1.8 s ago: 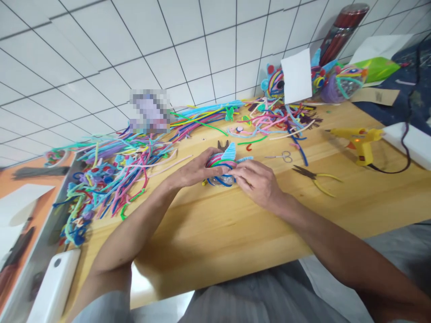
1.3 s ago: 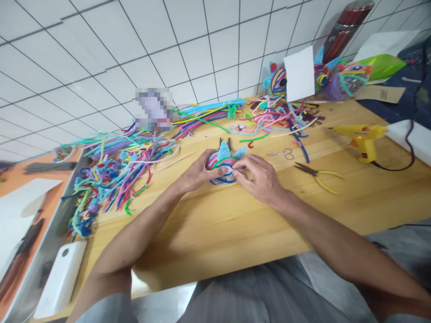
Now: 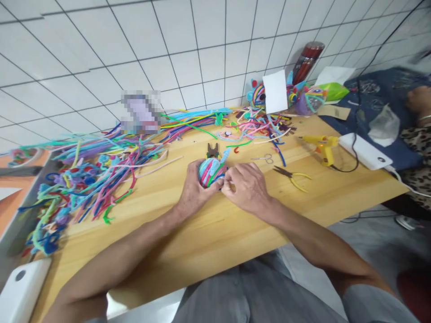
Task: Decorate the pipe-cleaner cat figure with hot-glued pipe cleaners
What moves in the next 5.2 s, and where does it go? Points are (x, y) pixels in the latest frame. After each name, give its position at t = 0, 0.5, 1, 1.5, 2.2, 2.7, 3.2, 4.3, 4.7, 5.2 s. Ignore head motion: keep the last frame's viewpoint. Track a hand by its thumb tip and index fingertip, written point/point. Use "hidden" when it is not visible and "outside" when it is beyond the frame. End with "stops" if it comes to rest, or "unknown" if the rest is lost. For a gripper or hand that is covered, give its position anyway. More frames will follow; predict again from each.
multicolored pipe-cleaner cat figure: (211, 171) (200, 155) (204, 142) (192, 123) (181, 119) (189, 122) (194, 125) (191, 128) (203, 135) (203, 133)
yellow-handled needle-nose pliers: (291, 176) (293, 177) (315, 165) (247, 150) (225, 135) (220, 133) (219, 136) (252, 168) (266, 173) (266, 173)
pale pink pipe cleaner: (211, 163) (196, 146) (212, 131) (220, 115) (217, 117) (225, 123) (227, 126) (217, 120) (230, 133) (211, 136)
left hand: (221, 180)/(205, 161) (187, 153)/(197, 142) (197, 139)/(199, 129) (200, 120)/(184, 110) (197, 126)/(164, 106) (207, 132)/(175, 110) (210, 136)/(180, 113) (201, 128)/(183, 121) (212, 135)/(193, 124) (214, 138)/(195, 124)
right hand: (227, 179)/(226, 181) (292, 181)/(295, 168) (317, 166)/(309, 171) (263, 147)/(237, 165) (221, 146)/(221, 125) (216, 144)/(214, 120) (216, 144)/(218, 127) (250, 170)/(247, 166) (267, 159)/(271, 163) (216, 139)/(211, 143)

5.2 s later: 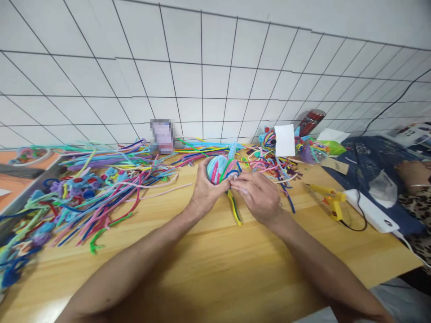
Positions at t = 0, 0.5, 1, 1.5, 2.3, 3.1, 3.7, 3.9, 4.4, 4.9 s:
multicolored pipe-cleaner cat figure: (223, 170) (223, 175) (226, 178) (226, 178) (229, 183) (218, 193) stops
pale pink pipe cleaner: (235, 179) (241, 180) (247, 168) (245, 169) (266, 190) (263, 190) stops
left hand: (234, 177)/(215, 159) (235, 180)/(217, 164) (235, 181)/(219, 167) (235, 180)/(218, 168) (237, 187)/(222, 172) (226, 195)/(212, 181) (229, 201)/(212, 181) stops
right hand: (238, 181)/(232, 183) (237, 177)/(237, 183) (242, 174)/(247, 183) (237, 179)/(241, 177) (269, 185)/(270, 184) (235, 201)/(239, 208) (231, 202)/(235, 210) (234, 203)/(236, 204) (231, 203)/(233, 206) (230, 204)/(234, 206)

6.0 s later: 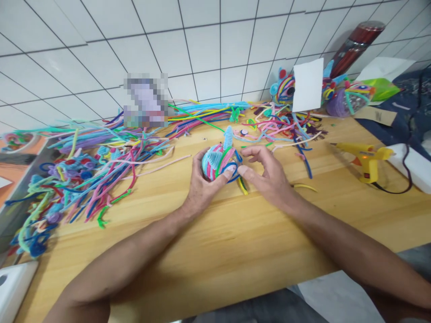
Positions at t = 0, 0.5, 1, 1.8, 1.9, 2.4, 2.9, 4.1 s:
multicolored pipe-cleaner cat figure: (222, 163) (224, 164) (227, 165) (228, 164) (229, 165) (229, 165) (229, 169) (222, 176)
left hand: (232, 171)/(211, 150) (235, 175)/(214, 151) (235, 177)/(218, 150) (233, 172)/(223, 151) (234, 172)/(222, 151) (234, 174)/(220, 151) (235, 174)/(223, 157) (227, 181)/(222, 162)
right hand: (239, 165)/(243, 156) (234, 169)/(241, 159) (236, 167)/(244, 157) (236, 166)/(244, 159) (237, 166)/(244, 159) (238, 168)/(245, 156) (239, 168)/(243, 159) (230, 182)/(228, 169)

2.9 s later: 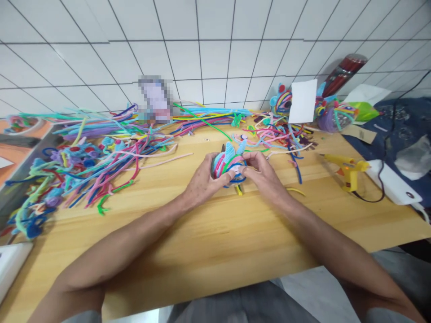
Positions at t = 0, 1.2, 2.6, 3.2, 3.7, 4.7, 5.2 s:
multicolored pipe-cleaner cat figure: (228, 168) (222, 174) (225, 170) stops
yellow hot glue gun: (350, 169) (350, 169) (350, 169) (350, 169) (350, 169) (343, 163) (273, 150)
left hand: (234, 172)/(224, 157) (227, 178)/(222, 162) (229, 178)/(229, 154) (227, 178)/(227, 155) (225, 174)/(223, 153) (224, 177)/(219, 168) (223, 178)/(225, 166)
right hand: (238, 168)/(242, 160) (229, 180)/(228, 168) (230, 170)/(237, 167) (228, 170)/(237, 166) (243, 173)/(248, 167) (328, 162)/(328, 168) (267, 163)/(274, 168)

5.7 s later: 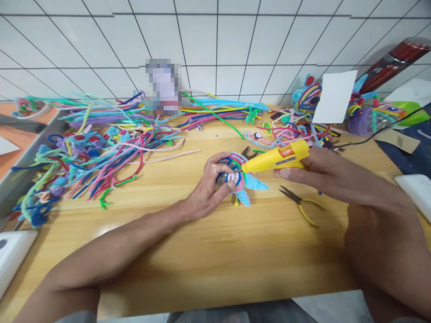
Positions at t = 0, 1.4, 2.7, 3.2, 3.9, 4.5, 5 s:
yellow hot glue gun: (283, 158) (280, 159) (279, 160) (278, 161) (344, 164) (382, 185) (383, 189)
right hand: (275, 172)/(271, 169) (276, 171)/(280, 175) (275, 171)/(280, 175) (275, 172)/(280, 177) (337, 179)/(333, 184) (375, 187)/(381, 196) (318, 199)/(321, 196)

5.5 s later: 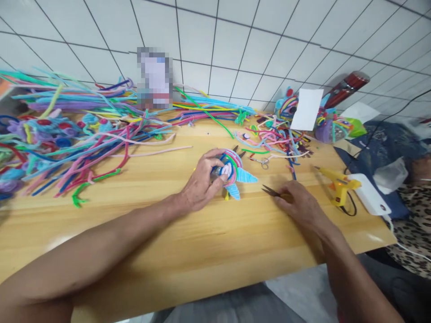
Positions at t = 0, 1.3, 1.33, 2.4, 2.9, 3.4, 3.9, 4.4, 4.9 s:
yellow-handled needle-nose pliers: (282, 196) (258, 170) (258, 170) (253, 171) stops
right hand: (276, 196)/(278, 195) (247, 169)/(242, 170) (247, 170)/(242, 170) (243, 171)/(239, 174) stops

